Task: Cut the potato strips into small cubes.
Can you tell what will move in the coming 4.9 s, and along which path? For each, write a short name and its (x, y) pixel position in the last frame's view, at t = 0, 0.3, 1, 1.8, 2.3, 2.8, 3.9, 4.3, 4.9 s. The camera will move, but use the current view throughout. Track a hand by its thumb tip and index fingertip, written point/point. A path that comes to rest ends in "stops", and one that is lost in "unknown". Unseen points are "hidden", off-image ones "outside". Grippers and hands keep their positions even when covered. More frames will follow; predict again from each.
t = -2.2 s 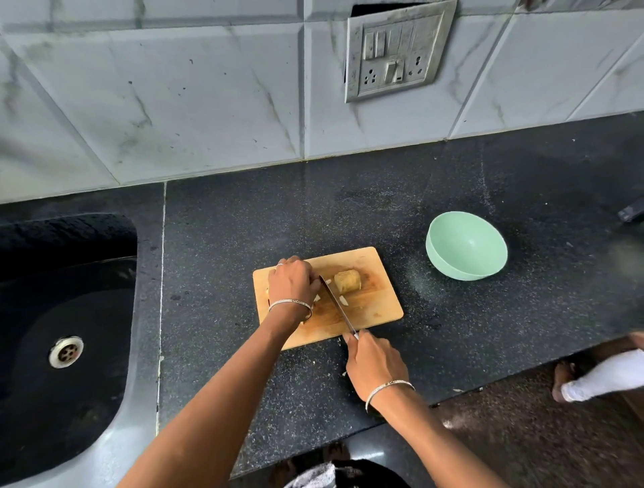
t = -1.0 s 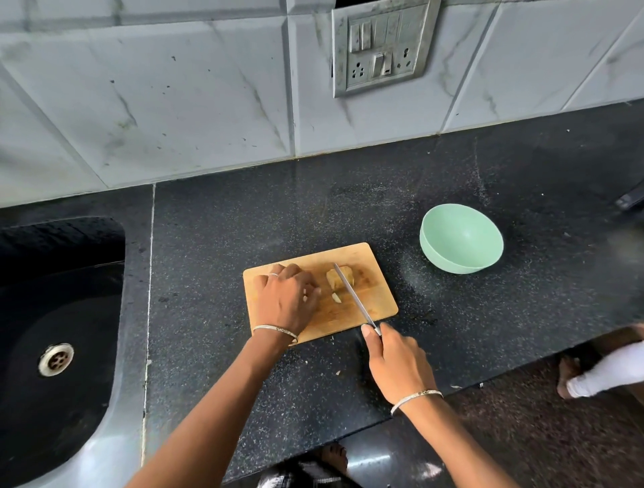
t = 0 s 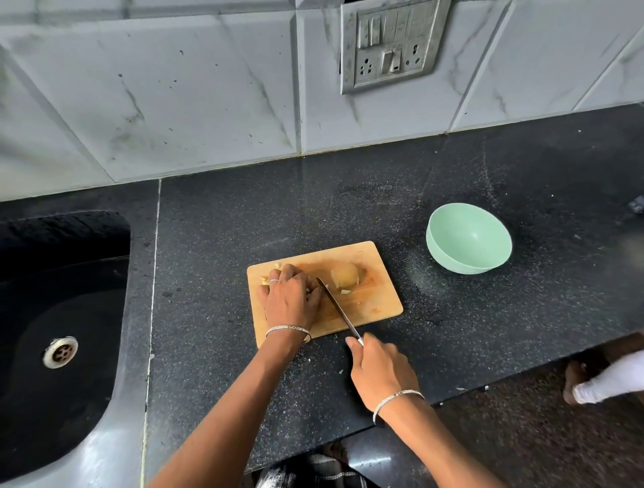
small kitchen knife: (344, 316) (347, 321) (338, 314) (365, 298) (355, 296) (341, 301) (340, 296) (349, 303) (338, 296)
left hand: (316, 285)/(313, 289) (313, 283)/(307, 288) (291, 276)/(295, 265) (344, 282)/(335, 269) (327, 287)/(317, 266) (329, 284)/(325, 269) (332, 285)/(326, 270) (333, 287)/(323, 271) (325, 287)/(321, 276)
right hand: (350, 333)/(358, 349) (356, 341)/(366, 354) (347, 333)/(357, 347) (371, 319)/(380, 341) (359, 315)/(368, 337) (346, 319)/(353, 336) (345, 314)/(351, 330) (359, 324)/(365, 343) (341, 310)/(348, 332)

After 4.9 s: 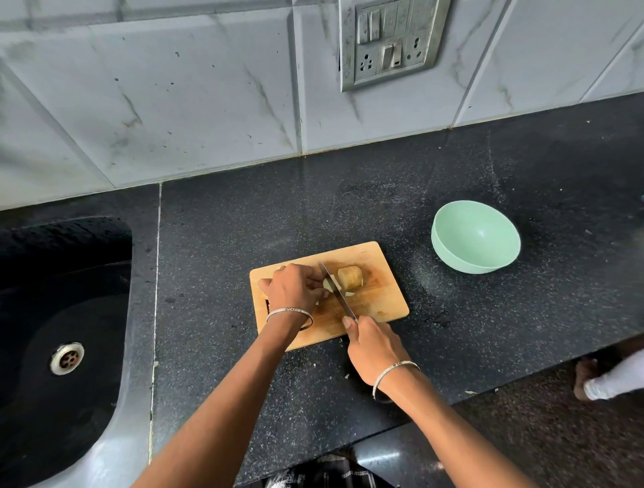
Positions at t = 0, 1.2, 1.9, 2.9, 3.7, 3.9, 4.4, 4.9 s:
small kitchen knife: (343, 300) (352, 305) (355, 300) (350, 314) (346, 315) (345, 313) (362, 299) (373, 297)
left hand: (329, 290)/(325, 279) (317, 280)/(311, 280) (321, 277)/(319, 276) (319, 284)/(322, 283) (324, 293)/(319, 298) (319, 287)/(313, 286) (319, 265)/(321, 256) (353, 279)/(343, 270)
right hand: (346, 314)/(354, 337) (358, 324)/(364, 337) (360, 321)/(368, 338) (358, 335)/(368, 351) (354, 335)/(362, 348) (355, 335)/(363, 348) (369, 322)/(376, 335) (377, 316)/(385, 339)

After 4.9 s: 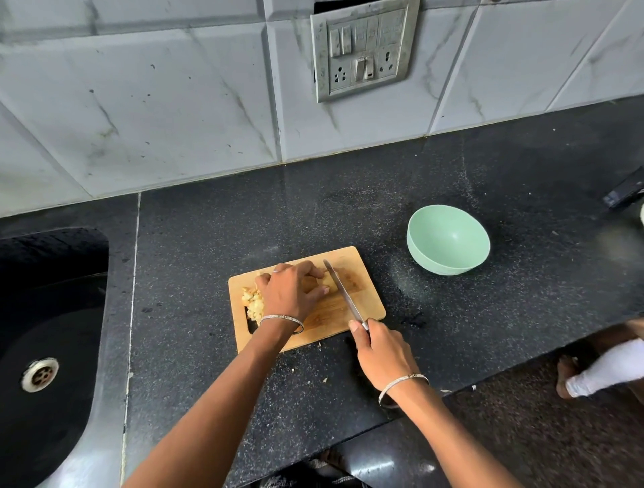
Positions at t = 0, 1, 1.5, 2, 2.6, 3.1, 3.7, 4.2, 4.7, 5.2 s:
small kitchen knife: (349, 300) (341, 305) (334, 306) (330, 304) (334, 314) (327, 309) (323, 305) (335, 308) (329, 312) (326, 308)
left hand: (330, 283)/(320, 275) (322, 287)/(313, 275) (320, 293)/(308, 274) (318, 292)/(310, 277) (317, 292)/(308, 279) (309, 293)/(302, 278) (309, 293)/(306, 283) (306, 290)/(302, 282) (286, 281)/(288, 281) (306, 297)/(298, 280)
right hand: (353, 319)/(362, 341) (346, 323)/(356, 343) (340, 322)/(348, 345) (338, 322)/(345, 344) (341, 333)/(351, 349) (335, 324)/(345, 342) (327, 317)/(334, 334) (343, 328)/(353, 342) (336, 332)/(344, 347) (333, 326)/(342, 348)

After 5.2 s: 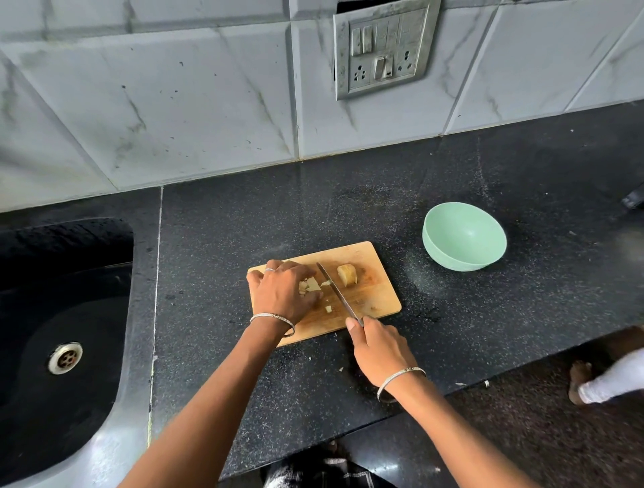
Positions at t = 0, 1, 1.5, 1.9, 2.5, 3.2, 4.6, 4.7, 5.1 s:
small kitchen knife: (343, 299) (368, 285) (365, 292) (356, 294) (352, 294) (345, 288) (348, 300) (346, 299) (343, 296)
left hand: (323, 289)/(315, 272) (352, 276)/(341, 262) (349, 278)/(337, 266) (335, 285)/(325, 268) (339, 281)/(332, 264) (335, 280)/(330, 267) (329, 280)/(326, 271) stops
right hand: (350, 317)/(359, 339) (373, 302)/(372, 326) (371, 310)/(373, 332) (362, 312)/(365, 333) (357, 312)/(365, 336) (348, 304)/(356, 317) (353, 314)/(361, 327) (351, 314)/(358, 327) (346, 310)/(353, 326)

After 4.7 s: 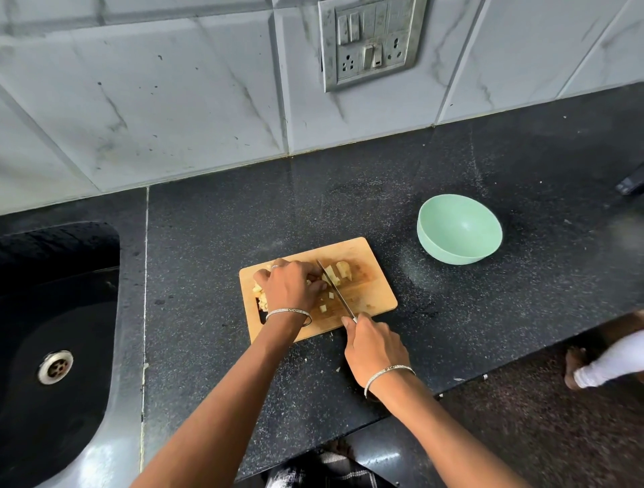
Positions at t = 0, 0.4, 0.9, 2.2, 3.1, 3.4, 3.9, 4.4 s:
small kitchen knife: (341, 298) (338, 294) (350, 313) (351, 290) (343, 303) (327, 305) (359, 284) (367, 292)
left hand: (323, 278)/(319, 269) (323, 280)/(320, 272) (315, 280)/(321, 267) (314, 271)/(314, 265) (297, 266)/(300, 253) (282, 266)/(292, 259) (319, 268)/(314, 253) (349, 272)/(343, 258)
right hand: (346, 313)/(355, 326) (342, 309)/(350, 325) (360, 332)/(371, 344) (356, 305)/(365, 326) (347, 322)/(355, 341) (331, 321)/(342, 340) (360, 302)/(365, 327) (370, 306)/(373, 330)

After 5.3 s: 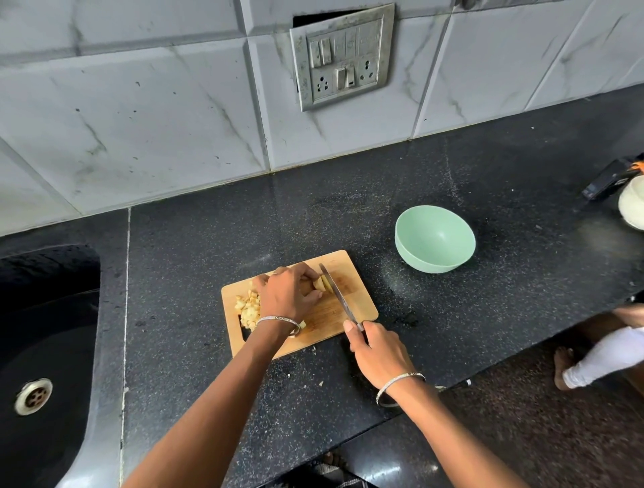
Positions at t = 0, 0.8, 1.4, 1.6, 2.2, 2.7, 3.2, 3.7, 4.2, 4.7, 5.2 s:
small kitchen knife: (344, 303) (332, 308) (338, 317) (331, 310) (323, 308) (334, 305) (312, 317) (313, 319) (348, 287) (352, 295) (333, 297)
left hand: (323, 289)/(317, 275) (315, 293)/(310, 279) (319, 298)/(311, 289) (317, 296)/(308, 284) (306, 293)/(306, 288) (287, 292)/(295, 286) (285, 295)/(284, 288) (282, 284)/(277, 288) (323, 275)/(316, 265) (327, 282)/(319, 274) (321, 287)/(313, 274)
right hand: (347, 319)/(353, 343) (335, 323)/(344, 346) (350, 339)/(359, 361) (339, 327)/(347, 346) (330, 321)/(339, 338) (342, 321)/(351, 331) (320, 334)/(329, 352) (320, 333)/(332, 353) (351, 303)/(358, 327) (356, 311)/(360, 332) (342, 313)/(348, 335)

